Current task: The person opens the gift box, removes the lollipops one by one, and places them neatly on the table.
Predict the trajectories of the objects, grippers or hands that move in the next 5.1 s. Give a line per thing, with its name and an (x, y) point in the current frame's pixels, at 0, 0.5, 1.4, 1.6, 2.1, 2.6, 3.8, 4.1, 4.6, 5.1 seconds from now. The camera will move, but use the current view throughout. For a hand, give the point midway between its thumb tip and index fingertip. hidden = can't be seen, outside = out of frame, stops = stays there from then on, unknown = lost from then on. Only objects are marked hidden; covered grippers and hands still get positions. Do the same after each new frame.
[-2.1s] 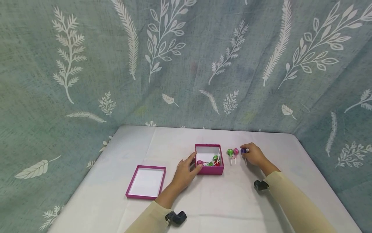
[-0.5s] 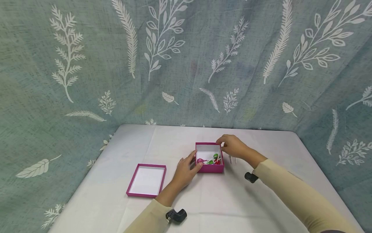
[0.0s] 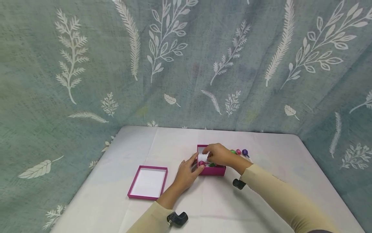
pink lollipop: (202, 163) (200, 163) hidden hidden hidden (202, 159) (220, 145) (229, 144) (242, 145) (252, 146)
right hand: (198, 157) (194, 163) (197, 160) (196, 161) (196, 159) (195, 160) (209, 146) (218, 145) (231, 145) (242, 144)

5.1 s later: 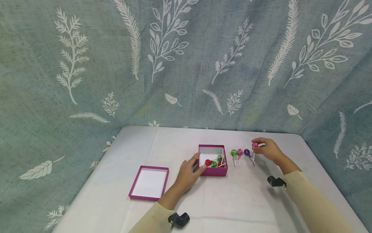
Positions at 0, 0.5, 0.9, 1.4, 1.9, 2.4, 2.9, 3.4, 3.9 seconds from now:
pink lollipop: (255, 146) (256, 153) stops
right hand: (244, 144) (246, 152) (246, 152) (248, 149) (247, 151) (248, 152) (249, 146) (237, 145) (219, 148)

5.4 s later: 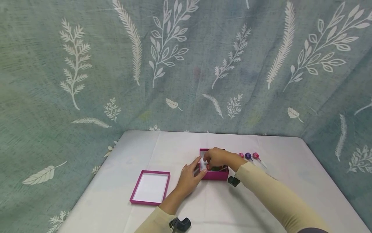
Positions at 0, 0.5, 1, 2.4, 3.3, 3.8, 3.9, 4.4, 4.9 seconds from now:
red lollipop: hidden hidden (209, 162) (223, 148) (246, 149) (257, 150) (258, 150) (264, 152) (266, 153)
right hand: (199, 165) (199, 167) (201, 163) (214, 149) (237, 150) (248, 151) (249, 151) (254, 151) (259, 154)

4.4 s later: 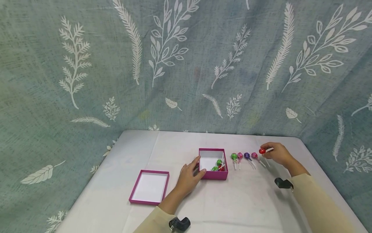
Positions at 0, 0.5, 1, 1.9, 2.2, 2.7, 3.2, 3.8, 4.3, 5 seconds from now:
purple lollipop: hidden hidden hidden hidden hidden hidden hidden hidden (207, 167) (208, 159)
right hand: (253, 151) (257, 153) (257, 155) (254, 152) (242, 152) (220, 155) (205, 165) (204, 167) (200, 166) (199, 160)

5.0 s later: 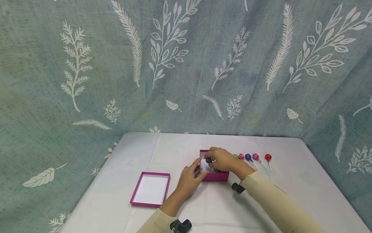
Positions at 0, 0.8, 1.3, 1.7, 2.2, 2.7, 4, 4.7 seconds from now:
purple lollipop: (209, 161) (224, 155) (234, 161) (238, 167) (239, 174) (240, 178) stops
right hand: (200, 161) (214, 156) (224, 161) (228, 168) (230, 175) (231, 178) (211, 162) (205, 164)

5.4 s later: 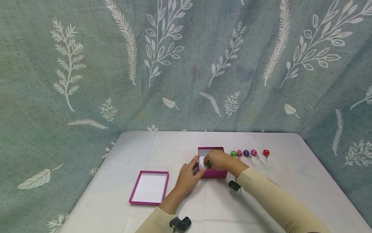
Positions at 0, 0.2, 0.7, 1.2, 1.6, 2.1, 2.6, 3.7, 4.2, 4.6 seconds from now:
green lollipop: (209, 164) (209, 163) (209, 159) (216, 155) (226, 155) (236, 159) (240, 162) (248, 174) (248, 175) (249, 177)
right hand: (200, 166) (199, 166) (199, 160) (204, 156) (212, 157) (222, 163) (228, 164) (236, 173) (237, 175) (237, 176)

